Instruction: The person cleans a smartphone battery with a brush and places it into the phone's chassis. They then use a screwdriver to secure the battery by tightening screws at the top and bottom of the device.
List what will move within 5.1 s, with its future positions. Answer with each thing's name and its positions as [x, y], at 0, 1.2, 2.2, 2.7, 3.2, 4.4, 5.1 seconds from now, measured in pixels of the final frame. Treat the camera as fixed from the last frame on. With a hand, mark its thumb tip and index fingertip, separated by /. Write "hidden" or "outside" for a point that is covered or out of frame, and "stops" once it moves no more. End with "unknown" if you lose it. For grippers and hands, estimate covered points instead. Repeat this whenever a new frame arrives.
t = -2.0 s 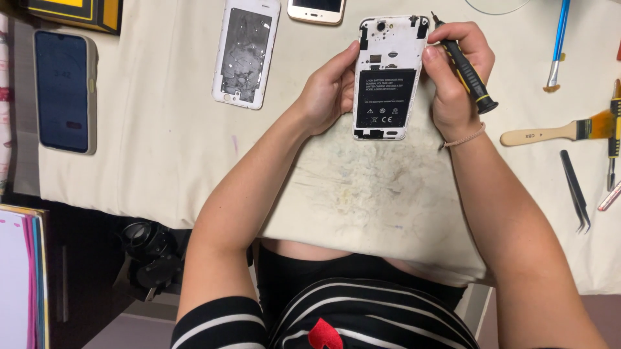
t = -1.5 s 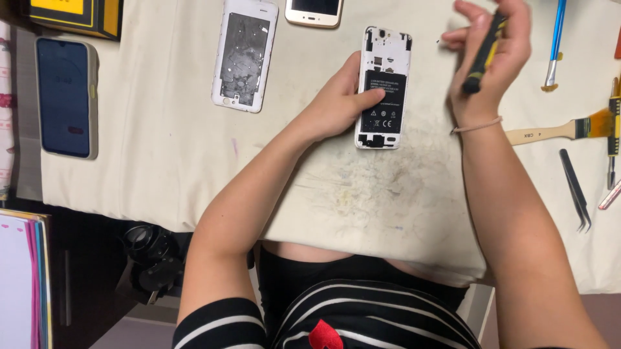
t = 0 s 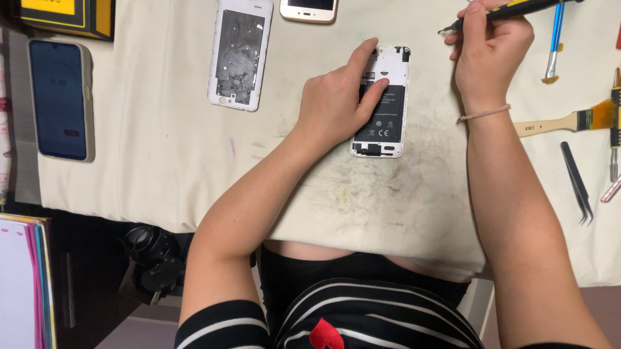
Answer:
white smartphone with exposed black battery: [381, 102] [407, 136] stops
black and yellow precision screwdriver: [509, 11] [503, 11] [467, 26] [451, 41] [422, 50] hidden hidden
left hand: [381, 81]/[372, 43] [357, 144]/[360, 46] [386, 147]/[384, 50] [386, 148]/[383, 51] [429, 58]/[438, 18] [430, 55]/[460, 39] [428, 47]/[456, 31]
right hand: [477, 2]/[463, 21] [485, 1]/[467, 22] [423, 27]/[416, 51] [407, 50]/[402, 67] [397, 64]/[392, 73] [404, 79]/[407, 89] [405, 78]/[411, 91]

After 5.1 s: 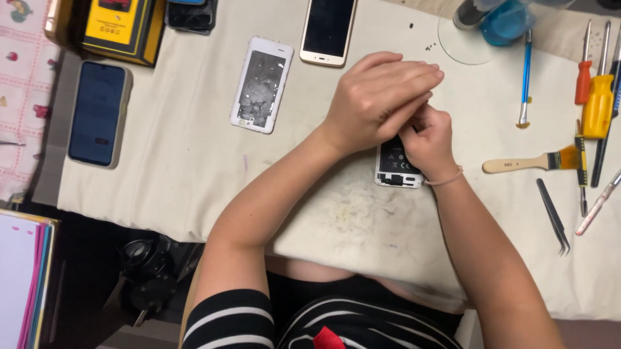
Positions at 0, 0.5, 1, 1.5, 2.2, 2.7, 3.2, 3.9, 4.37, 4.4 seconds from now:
black and yellow precision screwdriver: hidden hidden hidden [480, 88] [464, 83] [475, 86] [471, 87] stops
left hand: [420, 90]/[440, 80] [424, 97]/[447, 90] [427, 103]/[450, 94] [401, 100]/[398, 90] [400, 100]/[399, 90] [400, 94]/[401, 79] [397, 88]/[400, 76] stops
right hand: [401, 116]/[406, 127] [399, 117]/[405, 120] [405, 110]/[405, 99] [465, 75]/[460, 61] [449, 72]/[455, 69] [459, 77]/[464, 73] [453, 76]/[452, 67] stops

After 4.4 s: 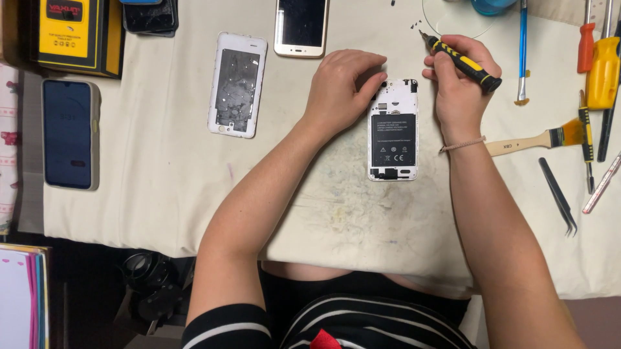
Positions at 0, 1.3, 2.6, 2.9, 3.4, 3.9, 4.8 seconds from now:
black and yellow precision screwdriver: [461, 62] [477, 64] [497, 42] [506, 61] [477, 76] [478, 73] [478, 69]
left hand: [383, 75]/[385, 62] [389, 71]/[392, 57] [384, 77]/[394, 81] [388, 75]/[395, 83] [396, 81]/[400, 85] [395, 81]/[401, 85] [399, 83]/[405, 82]
right hand: [441, 52]/[440, 42] [458, 50]/[461, 41] [459, 41]/[456, 58] [470, 41]/[459, 54] [437, 62]/[429, 73] [438, 62]/[430, 73] [443, 52]/[431, 74]

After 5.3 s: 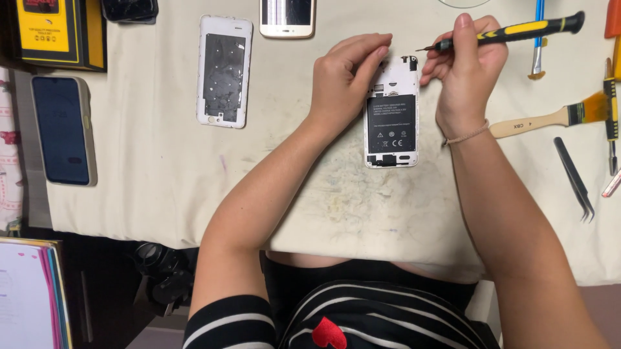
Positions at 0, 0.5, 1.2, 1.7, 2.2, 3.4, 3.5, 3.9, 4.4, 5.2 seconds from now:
black and yellow precision screwdriver: [505, 35] [495, 43] [451, 54] hidden hidden [469, 50] [460, 44] [459, 40] [468, 39] [459, 35]
left hand: [381, 51]/[389, 40] [357, 28]/[366, 23] [422, 57]/[425, 18] [459, 52]/[483, 42] [456, 50]/[482, 40] [461, 67]/[485, 61] [458, 63]/[482, 54] [456, 65]/[471, 41] outside outside
right hand: [461, 16]/[453, 40] [448, 41]/[445, 65] [418, 60]/[418, 72] [424, 72]/[438, 60] [427, 78]/[427, 65] [429, 71]/[436, 68] [425, 79]/[433, 67] [430, 66]/[438, 61] [453, 28]/[452, 16] [444, 33]/[445, 15]

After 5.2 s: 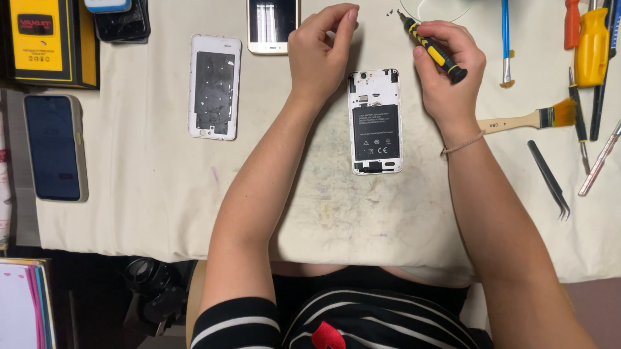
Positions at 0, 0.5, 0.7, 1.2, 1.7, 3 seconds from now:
black and yellow precision screwdriver: [434, 49] [450, 50] [462, 54] [461, 56] [473, 66] [456, 79]
left hand: [352, 15]/[359, 15] [348, 16]/[347, 42] [348, 17]/[346, 44] [388, 56]/[393, 54] [358, 25]/[362, 26] [398, 66]/[404, 63]
right hand: [421, 48]/[420, 32] [431, 39]/[434, 32] [447, 39]/[448, 38] [453, 41]/[445, 45] [471, 24]/[467, 7] [419, 60]/[452, 59]

